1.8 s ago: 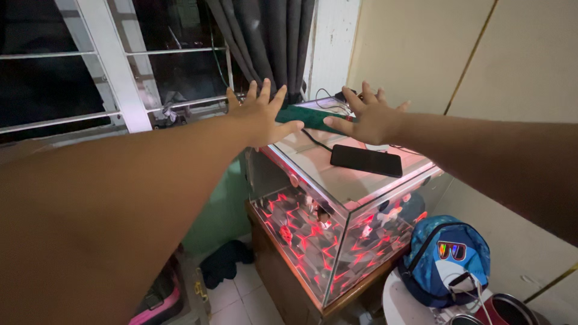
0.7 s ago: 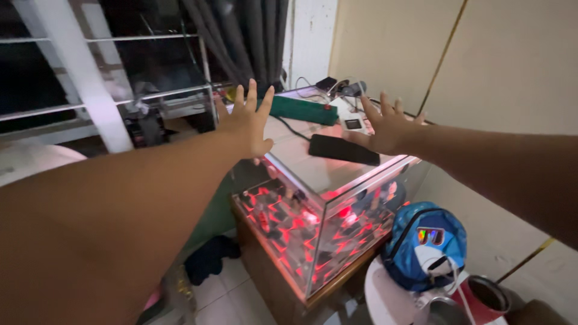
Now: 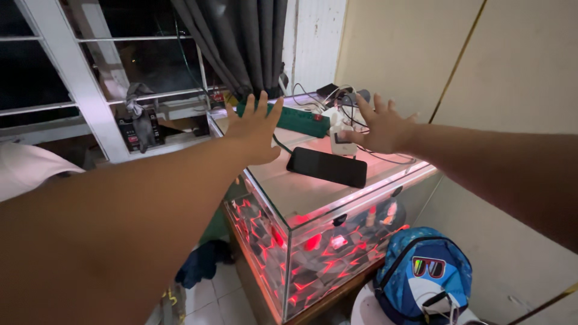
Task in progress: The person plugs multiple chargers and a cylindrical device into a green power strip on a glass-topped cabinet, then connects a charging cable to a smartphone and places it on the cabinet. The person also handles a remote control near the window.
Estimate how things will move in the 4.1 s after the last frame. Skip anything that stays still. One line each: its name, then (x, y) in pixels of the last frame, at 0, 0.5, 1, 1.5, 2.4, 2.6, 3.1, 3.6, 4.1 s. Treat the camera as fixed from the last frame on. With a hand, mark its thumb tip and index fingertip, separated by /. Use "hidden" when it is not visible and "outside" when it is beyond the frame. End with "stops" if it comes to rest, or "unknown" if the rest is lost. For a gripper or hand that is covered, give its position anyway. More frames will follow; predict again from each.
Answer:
white multi-port USB charger: hidden hidden (343, 123) (342, 91) (315, 98) (321, 100) (317, 104) (314, 108) (311, 108)
grey charging cable: hidden hidden hidden (325, 48) (320, 35) (314, 20) (309, 27) (301, 33) (290, 45)
left hand: (276, 152)/(279, 99) (273, 145)/(278, 105) (284, 139)/(295, 121) (305, 132)/(302, 103) (312, 122)/(316, 106) (289, 139)/(298, 114) (293, 135)/(299, 122) (292, 137)/(298, 122) (299, 113)/(299, 113)
right hand: (340, 137)/(359, 94) (342, 135)/(350, 108) (348, 140)/(339, 118) (343, 105)/(352, 94) (317, 91)/(323, 93) (329, 102)/(325, 88) (326, 110)/(321, 92) (321, 114)/(320, 94) (313, 107)/(314, 99)

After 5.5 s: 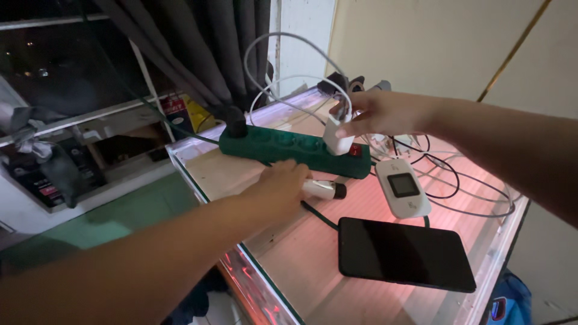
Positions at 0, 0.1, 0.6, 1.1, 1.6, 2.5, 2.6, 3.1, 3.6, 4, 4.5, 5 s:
grey charging cable: (284, 34) (272, 46) (277, 50) (281, 55) (325, 14) (434, 50) (447, 54) (342, 18) (374, 69) (320, 80) (387, 107) (324, 26)
left hand: (308, 193)/(309, 183) (309, 195)/(311, 183) (316, 72)/(322, 76) (316, 87)/(321, 89) outside outside/(347, 16) outside/(352, 2) (338, 21)/(347, 28) (329, 61)/(331, 58) (325, 24)/(329, 42) (314, 79)/(295, 92) (278, 88)/(290, 102)
right hand: (339, 135)/(333, 113) (337, 136)/(335, 118) (341, 110)/(327, 101) (324, 73)/(321, 79) (348, 55)/(336, 66) unknown

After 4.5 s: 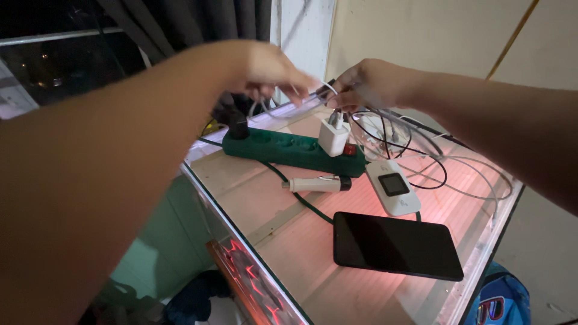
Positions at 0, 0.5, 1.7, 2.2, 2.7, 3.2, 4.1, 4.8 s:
white pocket Wi-Fi device with screen: (393, 187) (393, 187) (393, 187) (393, 187) (400, 176) (419, 86) (405, 101) (419, 96)
grey charging cable: (379, 110) (318, 36) (259, 202) (253, 207) (259, 203) (378, 259) (380, 260) (388, 254)
left hand: (310, 84)/(292, 97) (275, 93)/(287, 106) (303, 112)/(309, 118) (320, 124)/(332, 124) (353, 102)/(359, 115) (367, 99)/(369, 104) (356, 103)/(355, 100) (361, 100)/(360, 97)
right hand: (334, 104)/(333, 105) (341, 96)/(341, 95) (342, 105)/(328, 89) (382, 120)/(387, 129) (382, 179)/(390, 176) (415, 64)/(400, 72) (399, 89)/(382, 93) (409, 85)/(392, 90)

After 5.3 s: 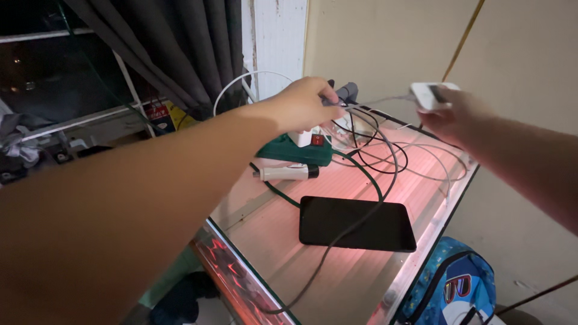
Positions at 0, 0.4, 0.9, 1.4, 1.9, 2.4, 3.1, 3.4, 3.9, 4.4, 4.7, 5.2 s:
white cylindrical device with black cap: (287, 172) (287, 172) (287, 172) (287, 172) (287, 172) (287, 172) (287, 172) (287, 172) (287, 172) (287, 172) (287, 172) (280, 156)
white pocket Wi-Fi device with screen: (435, 96) (440, 115) (419, 139) (420, 144) (428, 149) stops
white two-pin wall adapter: hidden hidden hidden hidden hidden hidden (330, 86) (346, 79) (399, 97) (392, 160) (391, 161) (388, 165)
grey charging cable: (343, 235) (240, 122) (259, 185) (266, 184) (268, 183) (274, 187) (280, 190) (292, 187) (294, 186) (300, 184) stops
black USB cable: (397, 149) (397, 149) (397, 149) (397, 149) (397, 149) (397, 149) (360, 125) (363, 135) (379, 123) (363, 135) (360, 121) (354, 126)
left hand: (339, 112)/(331, 101) (297, 51)/(295, 49) (292, 94)/(295, 88) (300, 91)/(303, 101) (270, 116)/(271, 126) (270, 135)/(273, 132) (282, 108)/(272, 115) (273, 70)/(276, 87) (281, 71)/(279, 87) (286, 93)/(288, 109) (288, 163)/(285, 158) (278, 171)/(274, 160)
right hand: (443, 89)/(438, 90) (448, 106)/(450, 112) (423, 144)/(425, 144) (427, 138)/(423, 141) (347, 112)/(349, 109) (320, 113)/(318, 114) (324, 95)/(326, 70) (343, 84)/(368, 38) (403, 78)/(404, 77) (386, 139)/(390, 149) (380, 148)/(413, 149) (334, 62)/(340, 79)

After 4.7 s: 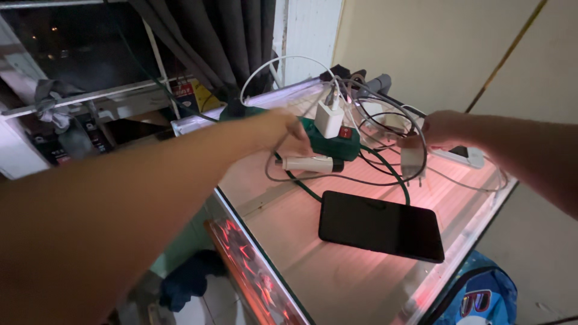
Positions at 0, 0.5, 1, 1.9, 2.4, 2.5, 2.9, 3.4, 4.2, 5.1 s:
white cylindrical device with black cap: (311, 163) (298, 144) (274, 111) (286, 76) (257, 86) (256, 81) (263, 88) (255, 87) (419, 21) (441, 117)
left hand: (305, 152)/(302, 147) (294, 160)/(290, 148) (296, 123)/(285, 114) (260, 101)/(258, 99) (254, 102)/(254, 88) (256, 91)/(256, 88) (258, 77)/(257, 79) (263, 76)/(260, 77) (267, 17)/(279, 45) (396, 124)/(396, 123)
right hand: (402, 145)/(437, 149) (363, 50)/(368, 69) (278, 97)/(287, 89) (298, 73)/(298, 59) (278, 96)/(272, 72) (274, 89)/(274, 71) (275, 82)/(289, 82) (267, 89)/(288, 81) outside (416, 113)/(423, 115)

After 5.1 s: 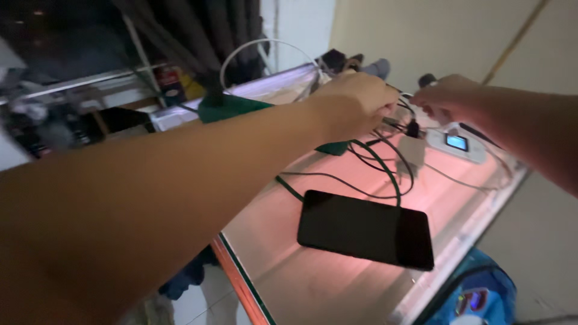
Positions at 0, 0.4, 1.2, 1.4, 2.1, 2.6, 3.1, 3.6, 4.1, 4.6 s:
white cylindrical device with black cap: (438, 104) (443, 119) (427, 114) (432, 108) (423, 124) (429, 120) (432, 92) (435, 69) stops
white two-pin wall adapter: (410, 155) (410, 155) (416, 165) (419, 164) (393, 136) (403, 153) (399, 127) (405, 133) (415, 133) (419, 132)
black USB cable: (397, 125) (407, 125) (386, 91) (390, 87) (391, 89) (376, 92) (381, 100) stops
left hand: (383, 112)/(383, 111) (388, 120)/(391, 121) (411, 149)/(398, 153) (418, 163)/(412, 157) (401, 110)/(407, 121) (423, 127)/(421, 132) (407, 130)/(410, 115) (413, 133)/(413, 119) (423, 123)/(420, 125) (425, 121)/(421, 124)
right hand: (414, 100)/(421, 102) (409, 118)/(419, 120) (398, 108)/(400, 112) (404, 97)/(402, 104) (387, 106)/(396, 117) (393, 103)/(397, 114) (443, 71)/(421, 83) (451, 48)/(432, 45) (445, 50)/(429, 49) (439, 51)/(427, 49)

